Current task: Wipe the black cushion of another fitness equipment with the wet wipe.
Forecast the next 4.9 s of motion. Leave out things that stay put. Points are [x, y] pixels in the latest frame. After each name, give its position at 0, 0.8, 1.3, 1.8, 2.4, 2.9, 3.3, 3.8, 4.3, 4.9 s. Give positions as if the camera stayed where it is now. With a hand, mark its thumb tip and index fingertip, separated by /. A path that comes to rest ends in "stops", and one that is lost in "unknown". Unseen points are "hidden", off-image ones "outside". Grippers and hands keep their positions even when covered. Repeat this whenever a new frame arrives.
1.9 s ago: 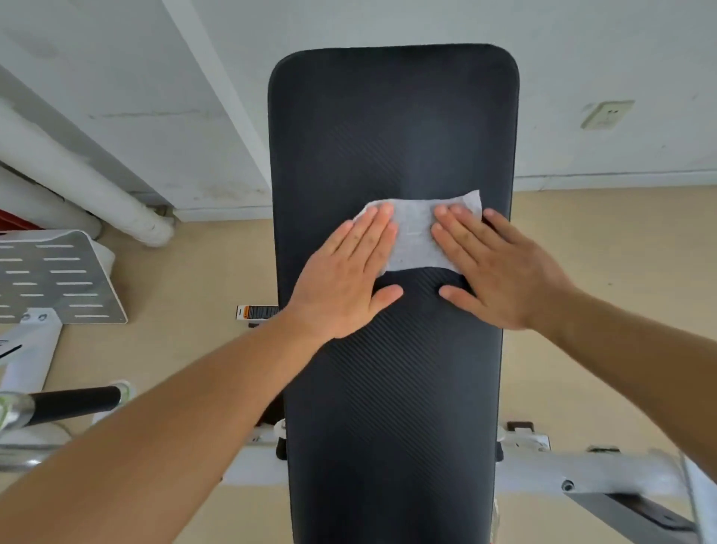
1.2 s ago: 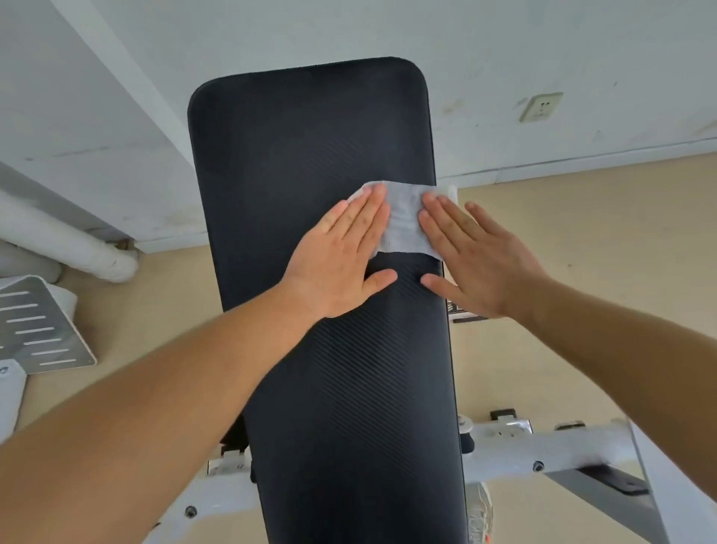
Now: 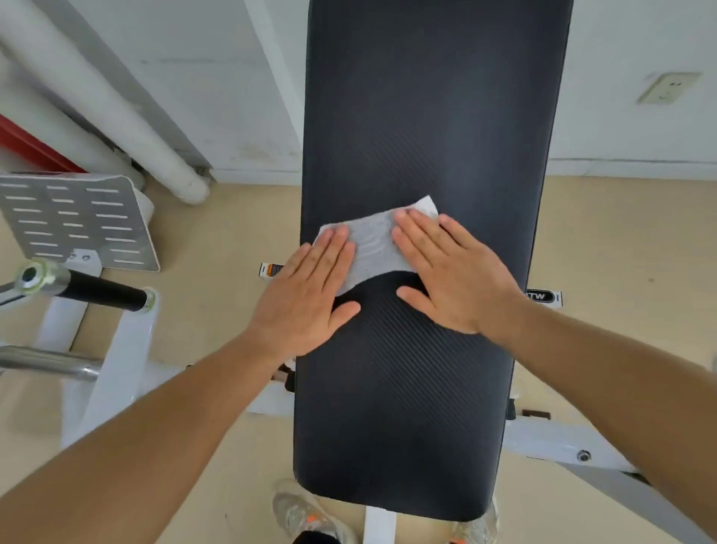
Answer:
white wet wipe: [376, 245] [336, 219] [337, 223] [342, 403] [316, 360] [306, 384] [311, 369] [316, 458] [299, 436] [360, 483]
left hand: [355, 297]/[341, 238] [331, 270]/[312, 211] [324, 265]/[314, 208] [323, 440]/[322, 382] [266, 370]/[278, 362] [255, 369]/[258, 350] [260, 405]/[255, 377] [288, 434]/[281, 404] [258, 427]/[250, 399] [334, 474]/[333, 445]
right hand: [402, 283]/[406, 221] [351, 260]/[356, 194] [350, 253]/[355, 195] [360, 429]/[364, 374] [315, 373]/[322, 328] [296, 403]/[301, 357] [299, 386]/[308, 342] [320, 471]/[321, 428] [291, 451]/[286, 408] [365, 505]/[371, 463]

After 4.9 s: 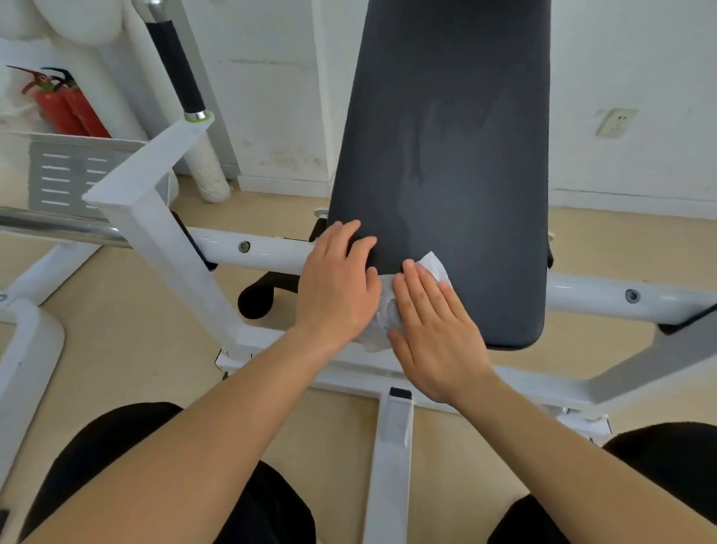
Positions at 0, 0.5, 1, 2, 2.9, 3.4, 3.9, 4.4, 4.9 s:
white wet wipe: [392, 301] [459, 303] [490, 213] [431, 190] [400, 164] [404, 124] [455, 218] [501, 26] [501, 141]
left hand: [367, 266]/[368, 242] [456, 337]/[433, 289] [471, 233]/[468, 191] [422, 215]/[407, 169] [379, 177]/[383, 144] [388, 141]/[393, 108] [421, 225]/[440, 193] [475, 33]/[486, 8] [475, 155]/[480, 126]
right hand: [397, 326]/[405, 279] [468, 337]/[482, 287] [496, 246]/[509, 201] [445, 213]/[451, 168] [426, 184]/[421, 144] [415, 156]/[415, 112] [472, 254]/[477, 207] [512, 44]/[529, 9] [514, 170]/[525, 127]

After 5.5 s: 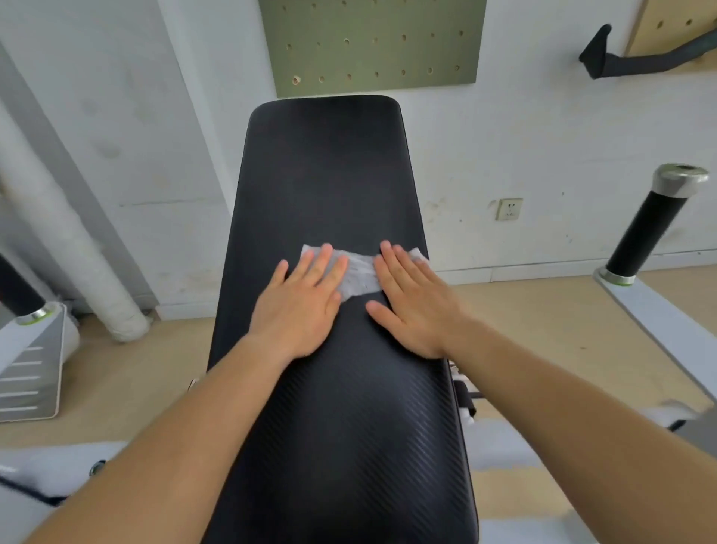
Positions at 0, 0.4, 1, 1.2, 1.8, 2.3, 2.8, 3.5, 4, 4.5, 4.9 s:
white wet wipe: [361, 273] [340, 244] [323, 452] [323, 449] [298, 425] [282, 301] [275, 253] [352, 222] [400, 443] [430, 364] [454, 480]
left hand: [336, 288]/[340, 250] [318, 260]/[319, 226] [295, 480]/[306, 447] [297, 455]/[299, 444] [225, 416]/[230, 388] [196, 376]/[200, 360] [182, 371]/[187, 354] [279, 334]/[279, 316] [280, 363]/[284, 347] [364, 398]/[361, 378] [388, 425]/[386, 403]
right hand: [373, 300]/[381, 251] [347, 276]/[359, 230] [358, 476]/[337, 440] [364, 452]/[351, 451] [271, 498]/[274, 426] [259, 363]/[278, 296] [243, 298]/[258, 247] [330, 258]/[340, 216] outside/[383, 448] [404, 424]/[422, 350] outside/[449, 483]

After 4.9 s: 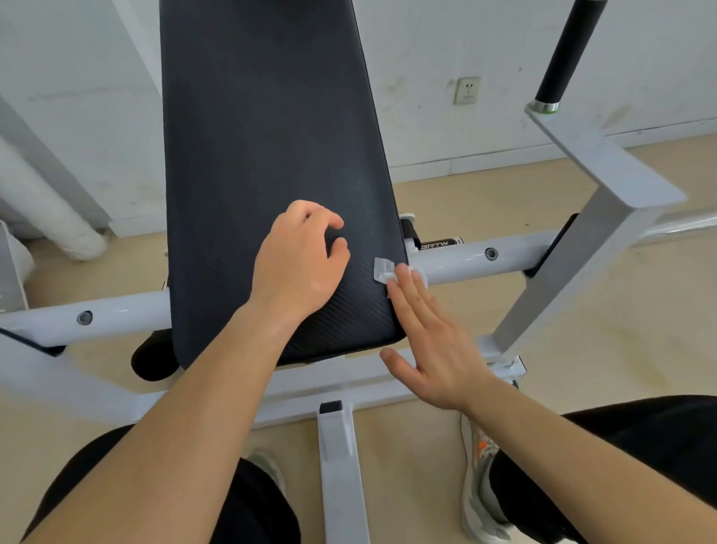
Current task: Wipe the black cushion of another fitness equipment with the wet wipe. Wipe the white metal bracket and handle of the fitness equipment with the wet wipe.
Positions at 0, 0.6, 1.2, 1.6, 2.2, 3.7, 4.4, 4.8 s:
white wet wipe: [397, 275] [377, 323] [321, 324] [275, 318] [250, 347] outside outside outside
left hand: [339, 235]/[337, 221] [268, 371]/[270, 344] [207, 350]/[204, 329] [122, 357]/[130, 334] [138, 354]/[140, 333] outside outside outside
right hand: [384, 345]/[393, 280] [376, 405]/[365, 334] [348, 392]/[314, 336] [300, 396]/[263, 333] [297, 385]/[243, 363] outside outside outside

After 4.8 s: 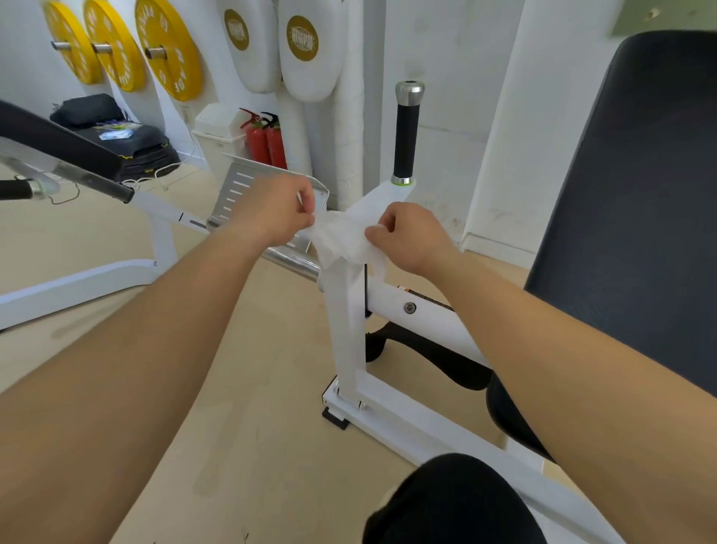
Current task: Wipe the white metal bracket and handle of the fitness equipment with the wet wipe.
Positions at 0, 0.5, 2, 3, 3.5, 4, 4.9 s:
white wet wipe: [342, 240] [349, 243] [365, 210] [331, 254] [343, 244] [370, 220] [401, 199]
left hand: [310, 218]/[311, 213] [337, 227]/[323, 244] [352, 217]/[371, 200] [317, 263]/[336, 233] [331, 259]/[348, 231] [363, 214]/[369, 212] [379, 181]/[390, 185]
right hand: [373, 230]/[384, 236] [374, 227]/[360, 220] [384, 233]/[372, 204] [355, 288]/[340, 241] [365, 277]/[353, 235] [385, 225]/[379, 214] [412, 188]/[424, 161]

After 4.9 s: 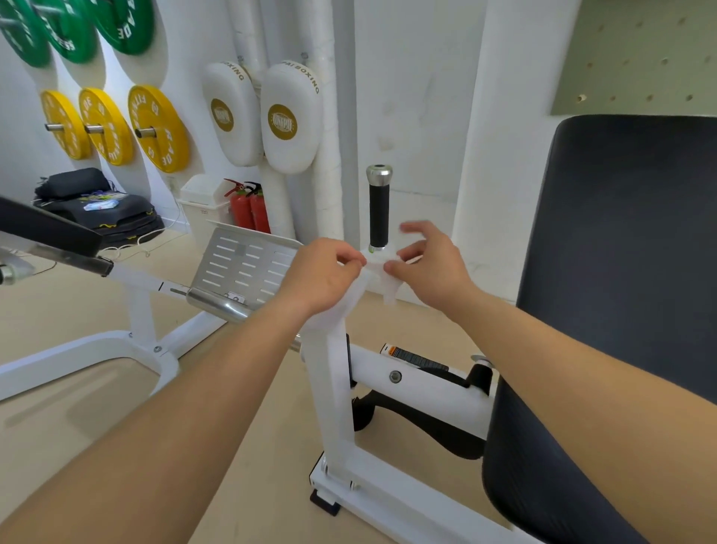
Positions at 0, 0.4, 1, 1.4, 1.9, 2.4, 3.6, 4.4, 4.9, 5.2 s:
white wet wipe: [378, 273] [378, 216] [376, 215] [375, 234] [371, 222] [373, 202] [372, 211] [369, 227] [367, 196] [365, 217]
left hand: [355, 257]/[366, 260] [356, 229]/[361, 223] [360, 221]/[361, 219] [356, 227]/[360, 227] [349, 232]/[351, 225] [351, 236]/[353, 227] [373, 196]/[372, 198] [369, 226]/[371, 227] [362, 196]/[376, 194] [363, 217]/[365, 217]
right hand: [387, 262]/[396, 236] [388, 194]/[390, 197] [385, 199]/[387, 200] [384, 232]/[385, 236] [378, 227]/[379, 227] [385, 206]/[387, 210] [415, 230]/[401, 228] [403, 242]/[390, 242] stops

